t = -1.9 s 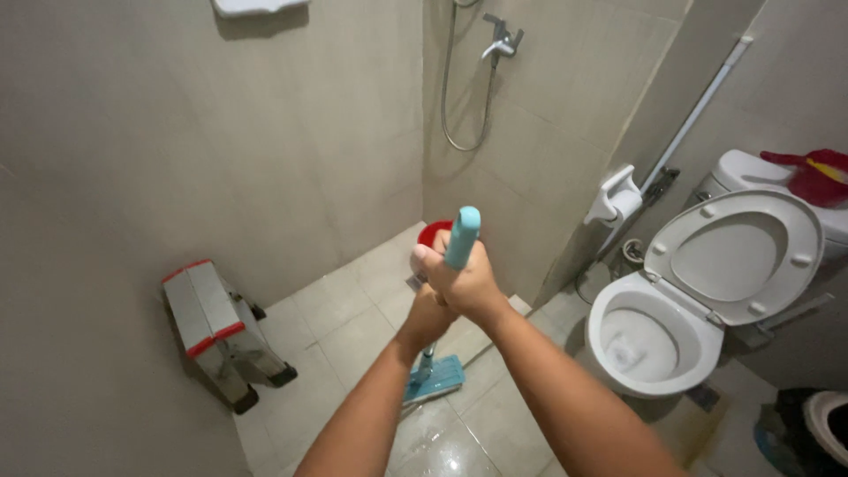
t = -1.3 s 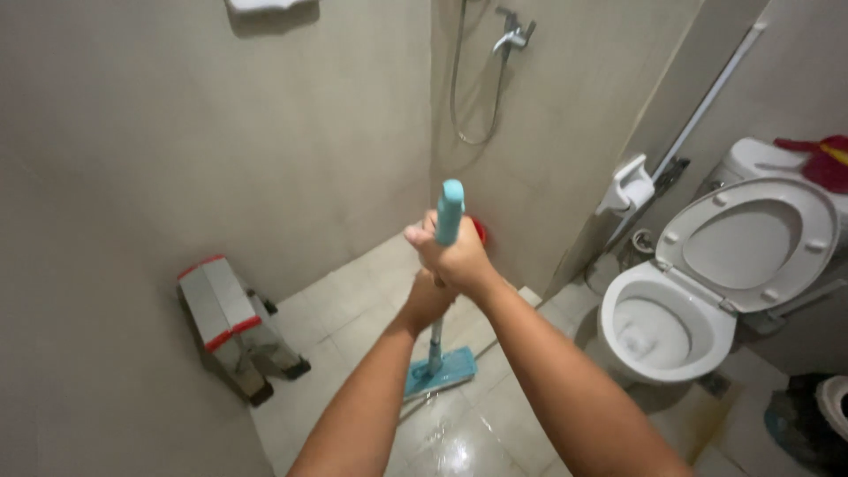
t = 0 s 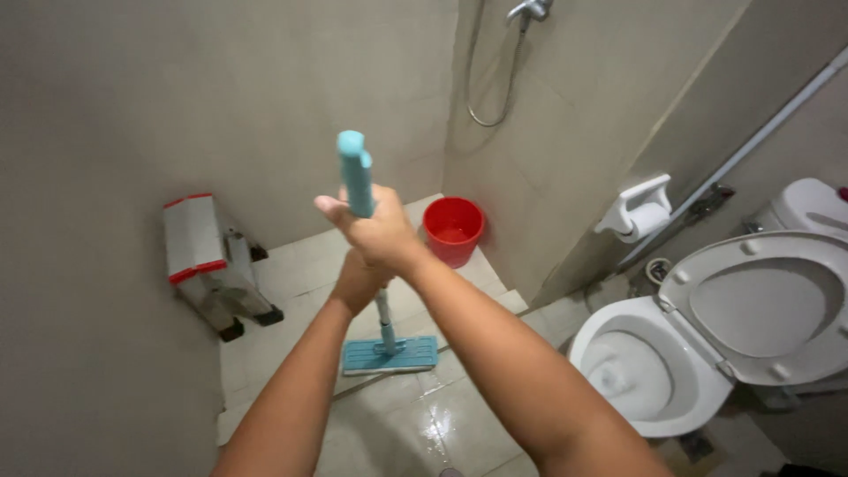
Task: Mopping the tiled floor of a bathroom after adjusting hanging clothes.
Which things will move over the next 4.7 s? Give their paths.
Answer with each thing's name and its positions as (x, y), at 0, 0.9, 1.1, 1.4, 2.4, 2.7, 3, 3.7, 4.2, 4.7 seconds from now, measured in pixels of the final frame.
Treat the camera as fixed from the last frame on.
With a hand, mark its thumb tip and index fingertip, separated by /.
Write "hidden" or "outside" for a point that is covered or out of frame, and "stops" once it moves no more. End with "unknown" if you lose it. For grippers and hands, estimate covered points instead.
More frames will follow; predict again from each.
turquoise flat mop: (384, 315) (260, 382) (217, 399) (214, 408) (389, 329) (404, 298) (396, 346) (393, 371) (468, 294) (347, 325)
left hand: (397, 255)/(395, 263) (271, 314)/(268, 297) (237, 324)/(234, 300) (239, 323)/(227, 300) (442, 319)/(432, 304) (442, 310)/(438, 297) (416, 299)/(421, 272) (446, 305)/(456, 291) (477, 321)/(475, 308) (381, 317)/(397, 309)
right hand: (321, 202)/(350, 220) (77, 339)/(110, 338) (39, 349)/(68, 350) (62, 338)/(116, 336) (372, 342)/(381, 339) (368, 316)/(398, 316) (336, 287)/(369, 288) (390, 280)/(421, 293) (433, 298)/(455, 304) (300, 365)/(319, 350)

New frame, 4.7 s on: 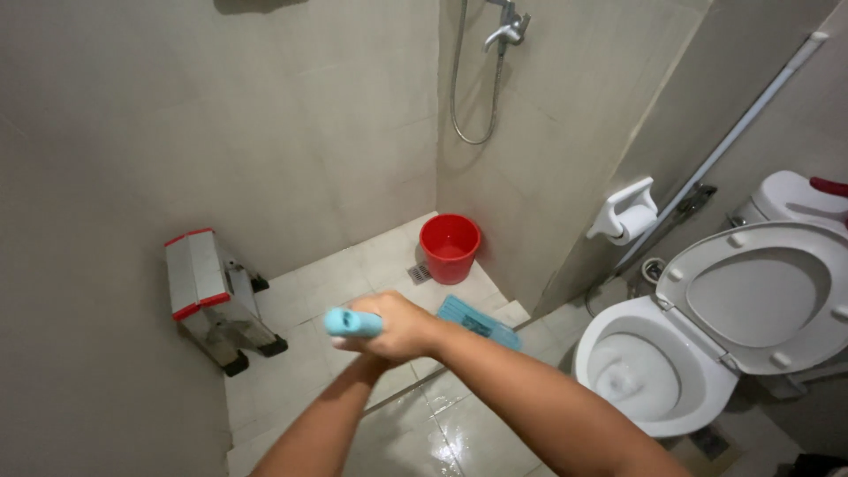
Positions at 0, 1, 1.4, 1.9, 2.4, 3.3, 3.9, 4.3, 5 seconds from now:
turquoise flat mop: (371, 325) (464, 309) (474, 302) (459, 298) (452, 255) (501, 179) (547, 170) (520, 187) (469, 243)
left hand: (398, 321)/(413, 314) (494, 270)/(499, 255) (505, 255)/(508, 249) (496, 250)/(502, 245) (478, 264)/(480, 263) (524, 209)/(526, 211) (561, 214)/(549, 218) (528, 235)/(519, 237) (470, 295)/(475, 293)
right hand: (338, 351)/(353, 339) (441, 234)/(464, 242) (471, 216)/(489, 228) (445, 215)/(470, 224) (425, 211)/(448, 220) (494, 128)/(515, 136) (566, 110)/(575, 124) (542, 125)/(542, 139) (478, 194)/(462, 203)

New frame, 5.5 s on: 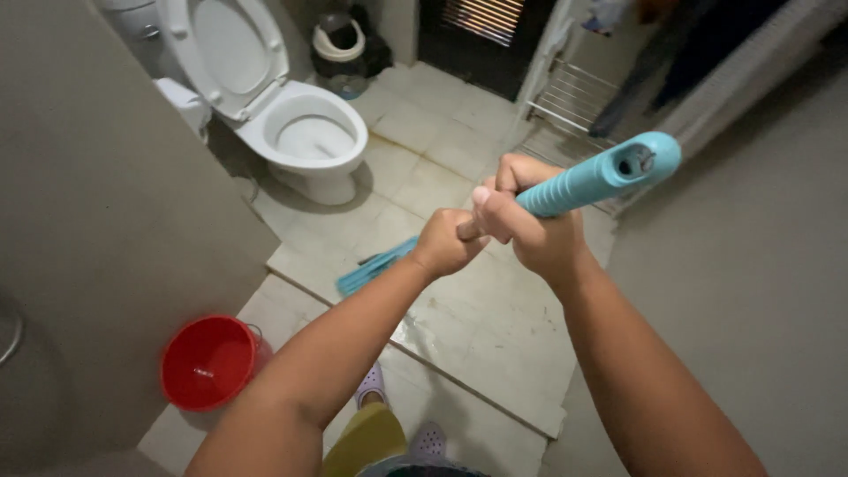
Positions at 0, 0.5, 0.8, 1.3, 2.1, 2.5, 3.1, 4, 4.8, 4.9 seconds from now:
turquoise flat mop: (469, 229) (620, 241) (611, 244) (613, 282) (573, 277) (540, 256) (535, 268) (571, 424) (515, 422) (508, 408)
left hand: (487, 240)/(475, 237) (612, 253)/(616, 245) (614, 306)/(634, 285) (625, 307)/(640, 290) (552, 290)/(560, 282) (552, 270)/(567, 246) (555, 236)/(562, 198) (646, 356)/(643, 342) (640, 344)/(640, 336) (620, 339)/(630, 313)
right hand: (482, 195)/(517, 215) (582, 212)/(612, 240) (585, 226)/(605, 241) (634, 235)/(654, 267) (561, 247)/(571, 269) (570, 211)/(580, 233) (554, 213)/(575, 200) (627, 355)/(642, 344) (630, 341)/(649, 348) (622, 341)/(635, 346)

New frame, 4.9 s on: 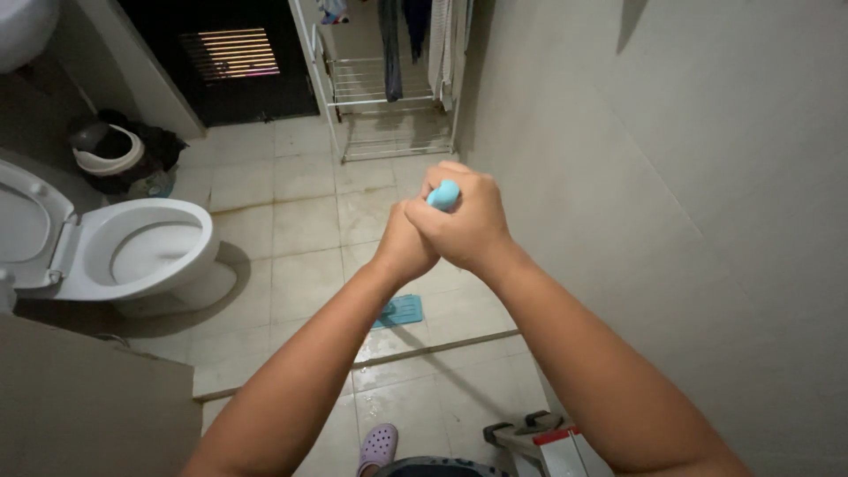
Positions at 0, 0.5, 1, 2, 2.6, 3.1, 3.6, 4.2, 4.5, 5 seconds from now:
turquoise flat mop: (394, 309) (396, 307) (365, 255) (421, 282) (566, 260) (483, 324) (433, 302) (473, 221) (483, 238) (449, 258)
left hand: (450, 220)/(447, 200) (434, 225)/(436, 218) (414, 275)/(427, 254) (506, 264)/(496, 260) (586, 277)/(576, 258) (551, 262)/(547, 243) (540, 244)/(539, 242) (489, 230)/(498, 240) (508, 241)/(518, 231) (557, 220)/(551, 206)
right hand: (416, 202)/(430, 203) (379, 176)/(413, 221) (346, 293)/(365, 308) (434, 222)/(468, 253) (524, 239)/(567, 275) (504, 215)/(533, 250) (487, 213)/(515, 246) (458, 228)/(476, 246) (466, 263)/(480, 275) (510, 181)/(536, 204)

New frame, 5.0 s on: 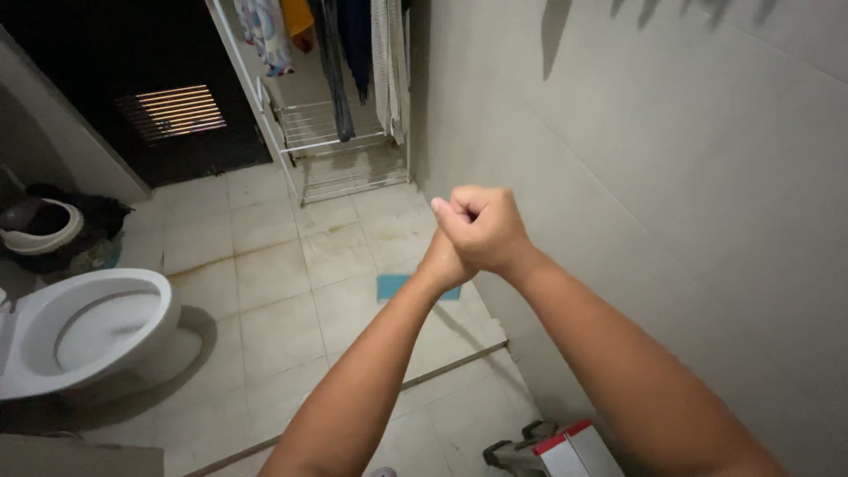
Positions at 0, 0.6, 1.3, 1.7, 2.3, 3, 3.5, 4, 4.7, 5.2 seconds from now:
turquoise flat mop: (398, 286) (402, 328) (394, 342) (421, 344) (463, 283) (483, 278) (463, 284) (441, 224) (403, 177) (398, 151)
left hand: (495, 236)/(488, 224) (451, 248)/(451, 241) (519, 255)/(518, 251) (539, 274)/(538, 262) (531, 274)/(533, 265) (531, 296)/(532, 292) (508, 293)/(502, 290) (475, 266)/(470, 262) (452, 216)/(442, 220) (439, 167)/(436, 171)
right hand: (439, 207)/(467, 224) (399, 217)/(432, 233) (476, 220)/(509, 243) (490, 235)/(521, 258) (494, 247)/(517, 267) (499, 302)/(514, 307) (490, 285)/(514, 294) (447, 249)/(453, 255) (413, 199)/(429, 207) (413, 149)/(431, 159)

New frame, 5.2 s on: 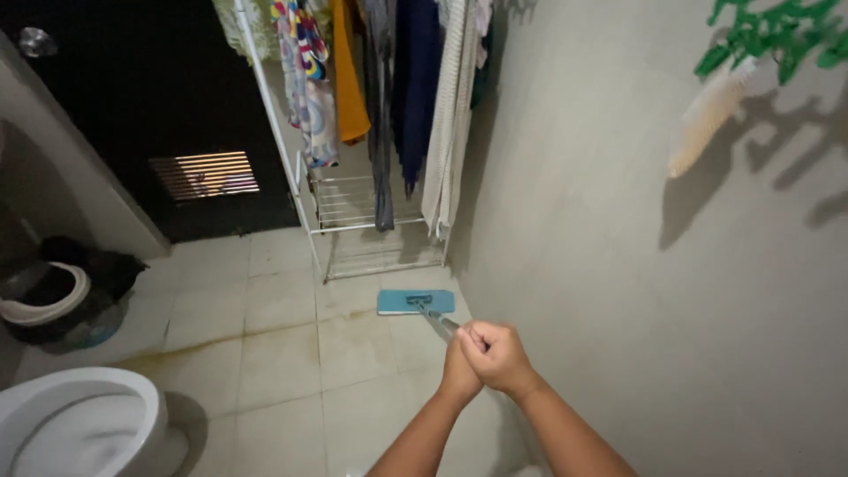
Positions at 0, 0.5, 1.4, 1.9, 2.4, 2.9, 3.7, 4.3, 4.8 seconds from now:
turquoise flat mop: (439, 322) (446, 299) (364, 383) outside outside (343, 416) (342, 428) (342, 381) (317, 386)
left hand: (490, 340)/(485, 343) (493, 337)/(487, 336) (452, 363)/(452, 352) (443, 403)/(438, 377) (407, 408)/(404, 386) (403, 429)/(406, 411) (425, 398)/(422, 383) (405, 407)/(405, 392) (380, 419)/(381, 407)
right hand: (462, 334)/(485, 349) (465, 337)/(484, 347) (404, 356)/(438, 374) (362, 432)/(415, 446) (322, 447)/(375, 451) (341, 468)/(370, 470) (353, 435)/(400, 431) (369, 410)/(399, 418) (348, 421)/(378, 427)

